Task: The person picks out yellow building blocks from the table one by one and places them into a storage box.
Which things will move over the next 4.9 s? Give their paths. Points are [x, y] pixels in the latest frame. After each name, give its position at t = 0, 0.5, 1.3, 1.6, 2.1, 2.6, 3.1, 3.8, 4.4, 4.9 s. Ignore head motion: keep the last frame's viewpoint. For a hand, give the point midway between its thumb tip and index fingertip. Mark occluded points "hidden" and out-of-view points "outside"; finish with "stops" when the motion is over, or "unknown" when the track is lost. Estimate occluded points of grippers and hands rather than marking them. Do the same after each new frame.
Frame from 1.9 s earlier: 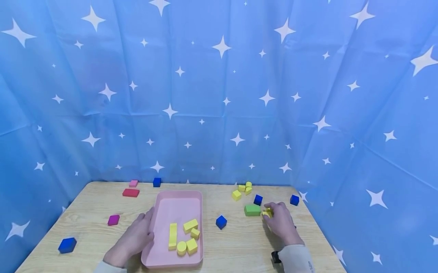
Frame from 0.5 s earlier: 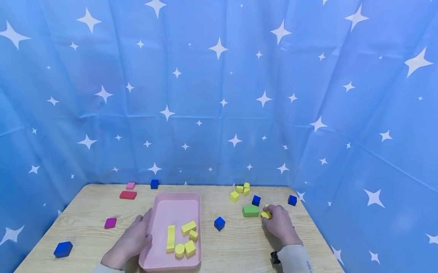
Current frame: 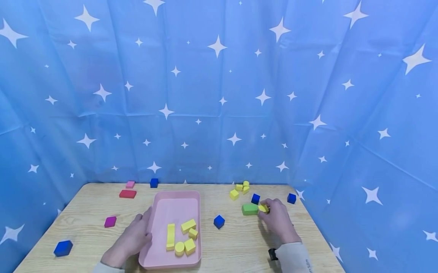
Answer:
yellow cube block: [263, 209] [249, 207] [213, 203] [202, 202] [189, 207] [188, 215] stops
right hand: [265, 209] [251, 208] [214, 205] [203, 204] [190, 211] [195, 210] [218, 207] [254, 202] [265, 205] [269, 209]

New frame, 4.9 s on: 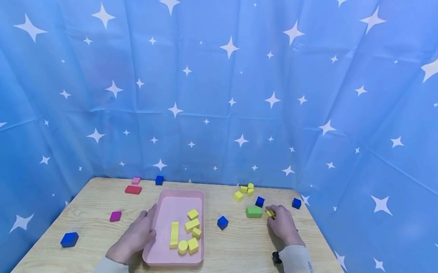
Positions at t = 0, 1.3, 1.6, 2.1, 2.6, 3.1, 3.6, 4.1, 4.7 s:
small yellow cube block: [270, 213] [264, 209] [244, 206] [212, 199] [190, 203] [182, 216] stops
right hand: [273, 213] [266, 210] [245, 208] [212, 201] [192, 208] [184, 215] [190, 208] [202, 198] [219, 190]

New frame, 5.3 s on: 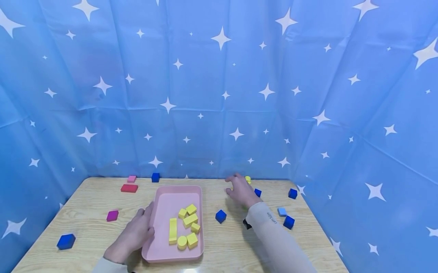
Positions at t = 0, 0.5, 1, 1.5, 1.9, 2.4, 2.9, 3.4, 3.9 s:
yellow cube block: hidden [233, 189] [232, 191] [230, 192] [229, 193] [225, 192] [215, 190] [205, 189] [197, 192]
right hand: [230, 186] [235, 189] [234, 194] [233, 193] [232, 195] [228, 193] [217, 190] [207, 190] [198, 194]

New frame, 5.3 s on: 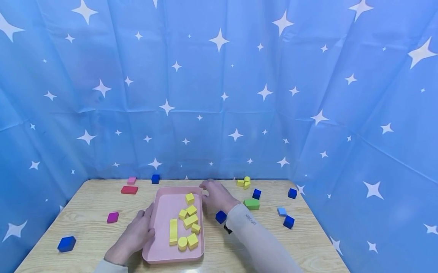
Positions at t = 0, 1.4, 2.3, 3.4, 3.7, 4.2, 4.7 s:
small yellow rectangular block: [240, 183] hidden hidden [223, 194] [218, 193] [203, 192] [195, 194]
right hand: [205, 193] [238, 184] [239, 186] [227, 194] [221, 194] [206, 193] [197, 197]

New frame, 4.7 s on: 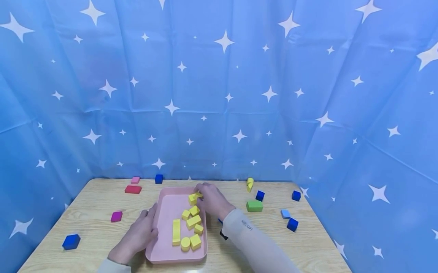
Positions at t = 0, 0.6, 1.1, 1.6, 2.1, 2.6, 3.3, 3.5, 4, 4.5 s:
small yellow rectangular block: [198, 195] [200, 205] stops
right hand: [200, 197] [202, 197] [210, 194] [226, 191] [246, 187] [256, 187] [254, 186] [253, 187] stops

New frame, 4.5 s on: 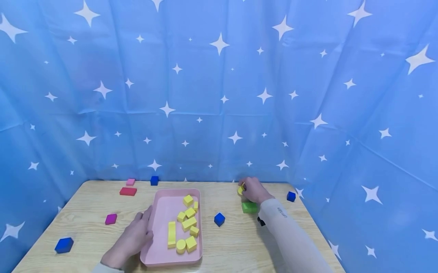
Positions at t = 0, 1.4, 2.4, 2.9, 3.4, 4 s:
yellow triangular block: [241, 190] [203, 190] [195, 198] stops
right hand: [247, 189] [207, 191] [198, 192] [202, 191] [215, 188] [230, 189]

